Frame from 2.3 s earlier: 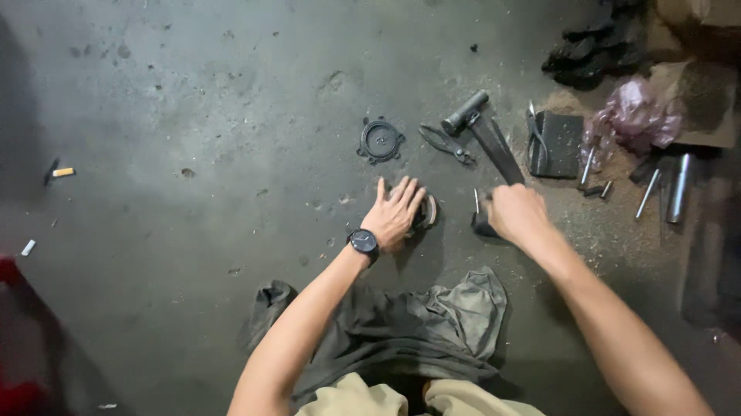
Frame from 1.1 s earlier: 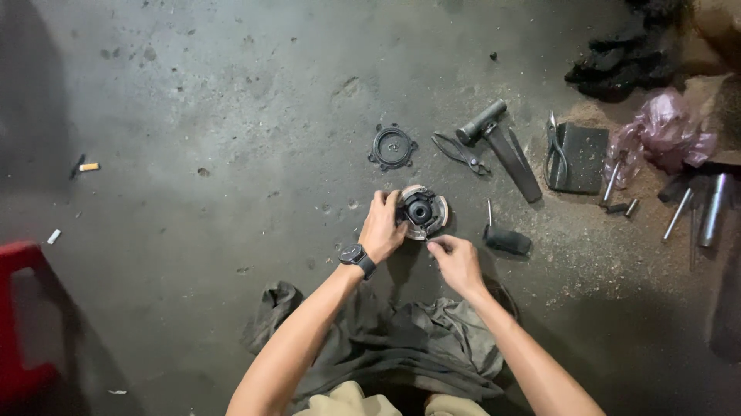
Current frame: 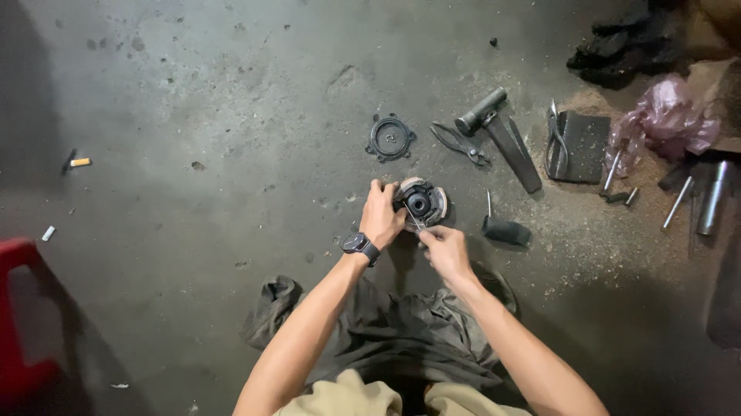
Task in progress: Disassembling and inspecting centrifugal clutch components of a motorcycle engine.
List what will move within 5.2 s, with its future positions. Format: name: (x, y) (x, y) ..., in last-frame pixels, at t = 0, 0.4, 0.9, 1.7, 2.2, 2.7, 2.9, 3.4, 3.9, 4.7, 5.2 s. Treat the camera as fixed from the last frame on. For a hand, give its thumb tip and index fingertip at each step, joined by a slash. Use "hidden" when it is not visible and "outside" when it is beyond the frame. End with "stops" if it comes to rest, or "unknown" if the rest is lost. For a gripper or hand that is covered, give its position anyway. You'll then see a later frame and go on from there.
round centrifugal clutch assembly: (419, 203) (420, 210) (421, 213) (420, 202) (422, 205) (421, 206) (419, 204) (409, 220) (412, 218) (407, 208) (409, 203)
thin metal pick rod: (417, 224) (420, 220) (412, 192) (430, 205) (423, 229) (418, 222) (415, 221) hidden hidden (484, 197) (484, 197)
dark curved-handle pliers: (460, 144) (460, 144) (460, 144) (460, 144) (460, 144) (460, 144) (460, 144) (460, 144) (460, 144) (462, 213) (445, 211)
left hand: (402, 212)/(397, 183) (399, 210)/(395, 191) (403, 211)/(395, 194) (410, 230)/(394, 208) (410, 221)/(399, 179) (403, 211)/(395, 189) (402, 210)/(396, 188) (397, 212)/(391, 197) (393, 213)/(388, 198) (404, 246)/(398, 181) (418, 232)/(394, 180)
right hand: (421, 234)/(418, 237) (430, 224)/(434, 228) (438, 199)/(440, 198) (441, 206)/(452, 207) (431, 231)/(432, 229) (425, 231)/(427, 234) (425, 229)/(426, 232) (411, 203)/(417, 205) (488, 217)/(493, 213) (452, 206)/(446, 207) (441, 198)/(437, 192)

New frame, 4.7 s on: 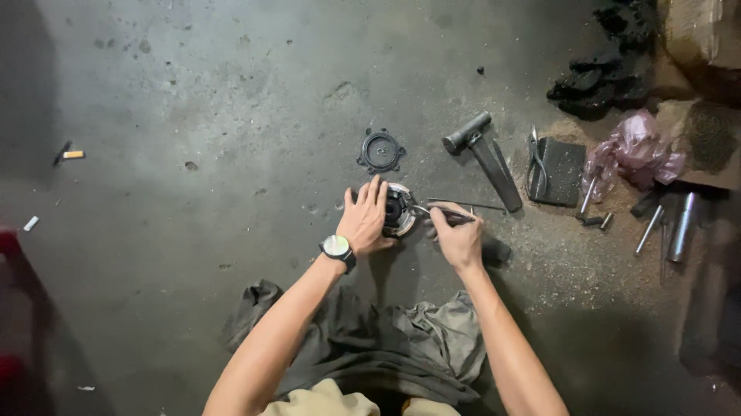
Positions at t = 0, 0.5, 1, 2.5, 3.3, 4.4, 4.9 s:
dark curved-handle pliers: (445, 214) (429, 209) (445, 203) (428, 217) (468, 158) (471, 183) (471, 183)
black ring plates with tabs: (381, 151) (381, 151) (381, 151) (381, 151) (381, 151) (379, 152) (372, 171)
left hand: (389, 247)/(386, 183) (402, 234)/(382, 182) (384, 213)/(375, 176) (394, 238)/(371, 184) (398, 233)/(374, 183) (358, 201)/(346, 181) (347, 177)/(357, 174)
right hand: (435, 208)/(430, 210) (424, 197)/(422, 192) (429, 195)/(427, 187) (419, 201)/(414, 194) (431, 156)/(448, 142) (391, 146)/(399, 133) (388, 164)/(389, 159)

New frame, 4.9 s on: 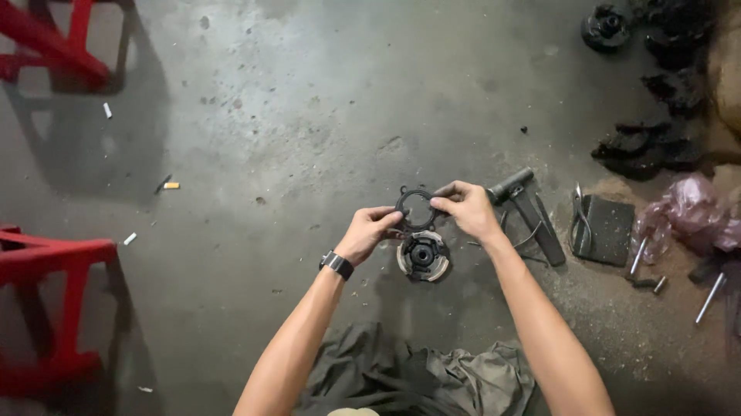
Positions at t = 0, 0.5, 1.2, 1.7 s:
right hand: (433, 203)/(434, 200) (428, 199)/(434, 191) (429, 199)/(436, 191) (443, 203)/(450, 196)

